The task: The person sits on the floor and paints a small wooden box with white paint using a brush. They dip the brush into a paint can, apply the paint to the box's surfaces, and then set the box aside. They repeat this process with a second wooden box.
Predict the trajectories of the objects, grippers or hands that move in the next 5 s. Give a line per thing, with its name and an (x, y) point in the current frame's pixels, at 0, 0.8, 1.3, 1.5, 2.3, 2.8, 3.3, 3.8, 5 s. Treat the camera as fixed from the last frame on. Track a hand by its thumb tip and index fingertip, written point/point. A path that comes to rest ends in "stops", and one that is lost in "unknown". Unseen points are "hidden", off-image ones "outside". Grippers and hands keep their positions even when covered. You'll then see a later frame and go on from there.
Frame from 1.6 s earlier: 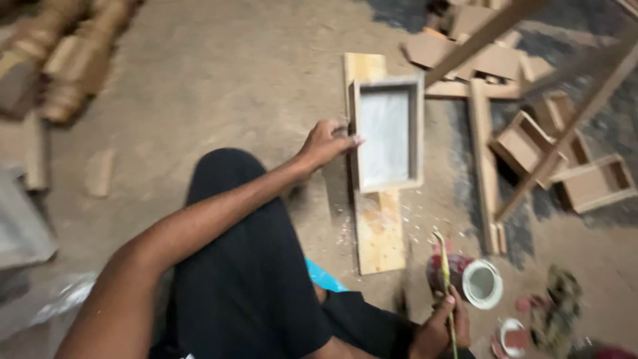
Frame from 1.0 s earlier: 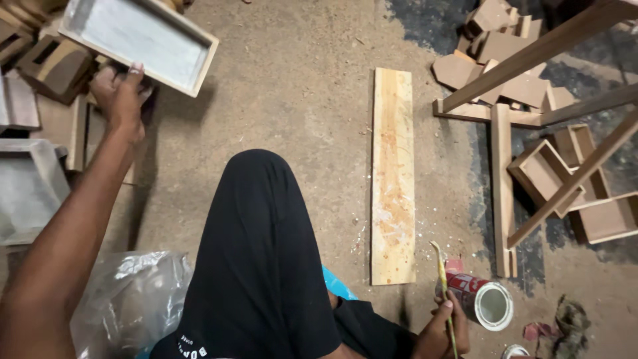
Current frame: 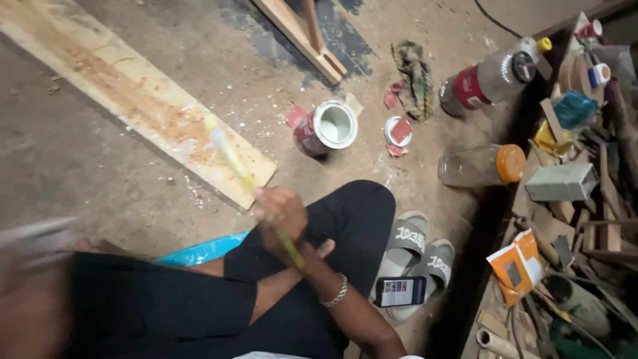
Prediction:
yellow long-handled paintbrush: (255, 194) (153, 151) (175, 143) (175, 149) (145, 172) (178, 172) (188, 173) (210, 187) (310, 248)
wooden box piece with raised block: hidden hidden hidden outside (225, 121) (204, 133) (210, 132) stops
right hand: (258, 206)/(259, 196) (333, 32)/(335, 19) outside outside (273, 145)/(259, 142) (247, 132)/(240, 141) (227, 179)/(217, 162) (222, 226)/(217, 220) (330, 277)/(316, 241)

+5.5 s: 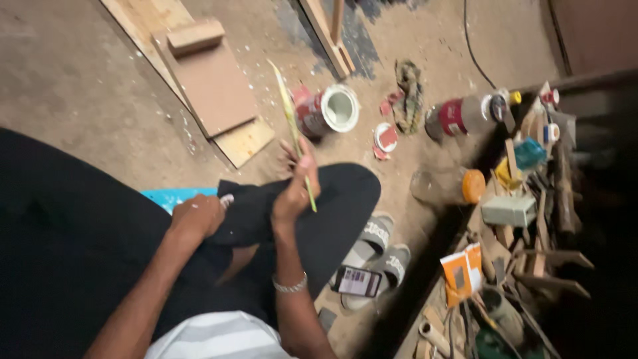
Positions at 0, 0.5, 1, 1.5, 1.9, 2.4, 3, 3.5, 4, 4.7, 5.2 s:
yellow long-handled paintbrush: (296, 137) (230, 104) (378, 102) (356, 93) (375, 106) (381, 98) (251, 84) (258, 87) (230, 82) (225, 91) (227, 83)
wooden box piece with raised block: (205, 80) (205, 80) (205, 80) (213, 75) (212, 76) (215, 73) (215, 72) (217, 73) (210, 83) (215, 75) (214, 76)
left hand: (226, 202)/(213, 211) (228, 93)/(243, 115) (179, 41)/outside (170, 28)/(160, 4) (178, 29)/(170, 8) (175, 22)/(170, 5) (174, 22)/(164, 14) (173, 54)/(145, 19) (160, 72)/(162, 12) (187, 79)/(163, 23) (184, 94)/(158, 22)
right hand: (308, 160)/(303, 138) (238, 129)/(238, 113) (372, 96)/(372, 96) (354, 85)/(352, 89) (383, 99)/(375, 101) (386, 101)/(380, 92) (254, 80)/(248, 74) (259, 90)/(259, 81) (239, 84)/(236, 79) (233, 93)/(233, 85) (233, 87)/(230, 80)

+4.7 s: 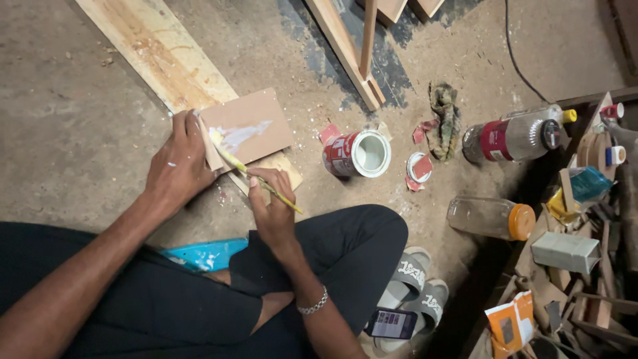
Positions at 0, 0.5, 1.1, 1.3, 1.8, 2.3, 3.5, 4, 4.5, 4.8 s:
yellow long-handled paintbrush: (256, 177) (258, 167) (332, 172) (430, 198) (391, 175) (436, 201) (356, 169) (304, 174) (304, 173) (299, 172)
wooden box piece with raised block: (245, 130) (242, 129) (242, 131) (244, 131) (261, 144) (261, 143) (268, 146) (269, 147) (260, 150) (260, 149)
left hand: (218, 163)/(192, 112) (215, 174)/(188, 109) (216, 176)/(184, 113) (213, 163)/(188, 115) (226, 178)/(215, 131) (231, 180)/(212, 122) (231, 175)/(214, 119) (235, 182)/(220, 123) (221, 184)/(211, 123) (229, 193)/(209, 125)
right hand: (265, 177)/(264, 168) (264, 171)/(261, 163) (333, 177)/(329, 169) (429, 196)/(421, 188) (390, 167)/(387, 170) (450, 201)/(432, 194) (371, 174)/(359, 170) (301, 178)/(303, 167) (298, 175)/(301, 165) (294, 174)/(296, 165)

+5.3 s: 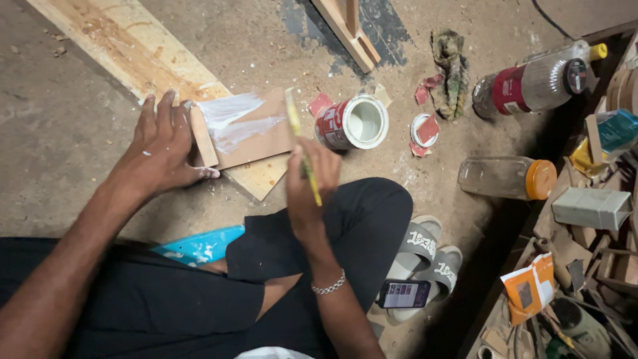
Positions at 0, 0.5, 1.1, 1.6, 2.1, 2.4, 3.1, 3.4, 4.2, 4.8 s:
yellow long-handled paintbrush: (304, 149) (306, 146) (300, 146) (315, 150) (289, 157) (269, 153) (277, 134) (309, 160) (262, 146) (272, 140)
left hand: (213, 179)/(179, 104) (211, 177)/(181, 103) (212, 177)/(180, 104) (207, 169)/(184, 103) (185, 156)/(193, 90) (179, 152)/(196, 91) (175, 151)/(196, 91) (185, 155)/(189, 86) (215, 168)/(178, 87) (214, 168)/(178, 87)
right hand: (292, 152)/(294, 142) (295, 151)/(298, 140) (292, 151)/(294, 138) (306, 151)/(307, 139) (283, 155)/(282, 144) (268, 154)/(268, 142) (277, 136)/(274, 125) (296, 160)/(298, 150) (268, 148)/(269, 135) (275, 145)/(274, 133)

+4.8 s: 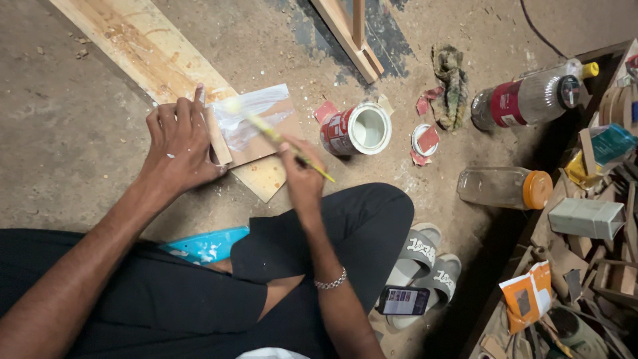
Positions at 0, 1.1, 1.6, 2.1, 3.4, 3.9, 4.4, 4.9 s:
yellow long-handled paintbrush: (281, 143) (308, 150) (316, 150) (307, 148) (287, 159) (287, 163) (288, 168) (295, 175)
right hand: (284, 147)/(284, 136) (304, 154)/(303, 143) (311, 151)/(311, 140) (306, 151)/(307, 141) (288, 164)/(288, 156) (288, 167)/(288, 159) (289, 173)/(289, 166) (293, 181)/(292, 173)

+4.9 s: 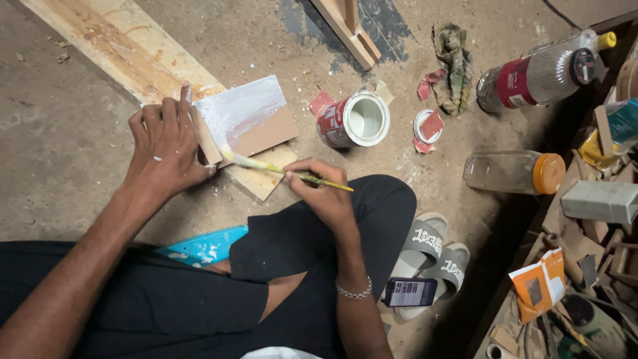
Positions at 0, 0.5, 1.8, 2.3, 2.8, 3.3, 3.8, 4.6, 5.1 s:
yellow long-handled paintbrush: (288, 173) (299, 174) (272, 169) (286, 156) (269, 157) (259, 148) (256, 141) (288, 136) (292, 150)
wooden box piece with raised block: (244, 120) (245, 120) (236, 114) (235, 114) stops
left hand: (215, 171)/(181, 88) (214, 173)/(181, 89) (211, 161)/(167, 85) stops
right hand: (287, 178)/(286, 170) (296, 177)/(296, 168) (272, 171)/(275, 163) (281, 162)/(284, 154) (267, 164)/(270, 153) (261, 154)/(263, 142) (257, 144)/(260, 132) (286, 141)/(286, 134) (289, 155)/(289, 148)

